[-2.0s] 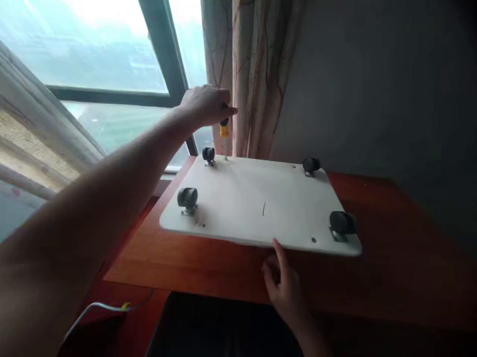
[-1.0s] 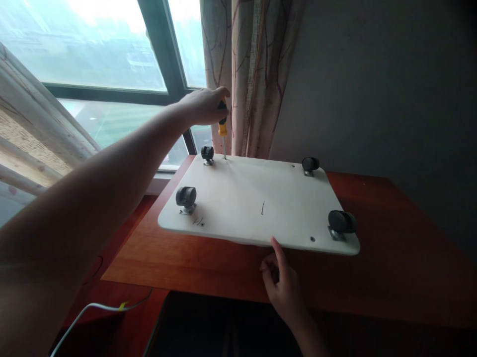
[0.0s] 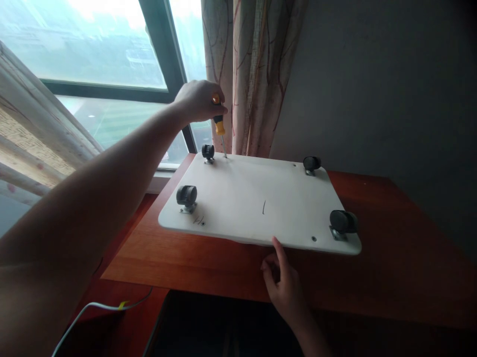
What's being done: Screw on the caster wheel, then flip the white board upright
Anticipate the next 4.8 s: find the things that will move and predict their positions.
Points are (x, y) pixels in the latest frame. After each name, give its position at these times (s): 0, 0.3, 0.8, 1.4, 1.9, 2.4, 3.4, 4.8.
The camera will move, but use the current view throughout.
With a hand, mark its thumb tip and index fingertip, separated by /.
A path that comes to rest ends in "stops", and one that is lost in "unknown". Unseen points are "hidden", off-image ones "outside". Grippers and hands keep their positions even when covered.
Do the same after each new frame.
yellow and black screwdriver: (220, 127) (222, 127) (219, 121) (265, 187) hidden (367, 284) (364, 288) (364, 288)
left hand: (231, 117)/(221, 104) (229, 118)/(225, 105) (227, 93)/(215, 94) (247, 216)/(253, 202) (296, 354)/(301, 296) (186, 253)/(192, 248) (167, 233)/(169, 225) (189, 180)/(193, 187)
right hand: (267, 267)/(273, 238) (267, 267)/(274, 239) (267, 267)/(274, 239) (275, 265)/(274, 242) (327, 278)/(322, 266) (359, 251)/(361, 254) (345, 252)/(347, 256) (333, 202)/(328, 203)

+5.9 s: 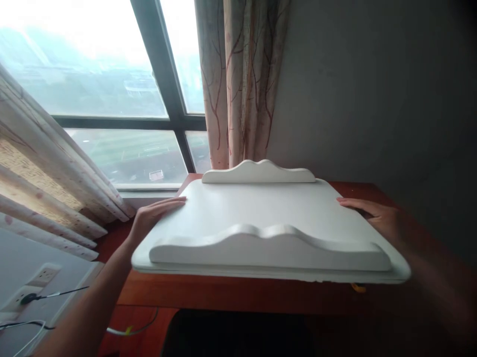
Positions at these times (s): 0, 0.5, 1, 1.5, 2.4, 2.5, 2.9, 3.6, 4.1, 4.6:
yellow and black screwdriver: (357, 286) (357, 286) (357, 286) (358, 277) (297, 218) (281, 218) (272, 224) (275, 221) stops
white board with caster wheels: (262, 218) (257, 225) (254, 226) (253, 227) (253, 227) (253, 227) (253, 227) (257, 222) (277, 204) (310, 198)
left hand: (180, 218)/(183, 205) (180, 226)/(186, 213) (183, 228)/(189, 215) (171, 238)/(170, 224) (172, 246)/(169, 230) (173, 246)/(169, 230) (172, 246)/(166, 231) (181, 236)/(179, 222) (213, 212)/(209, 202) (252, 206)/(247, 196)
right hand: (349, 213)/(341, 204) (337, 223)/(326, 211) (330, 228)/(318, 216) (345, 246)/(342, 236) (303, 219)/(299, 211) (289, 219)/(286, 211) (285, 224)/(280, 217) (346, 256)/(338, 244) (356, 229)/(351, 221) (388, 218)/(387, 214)

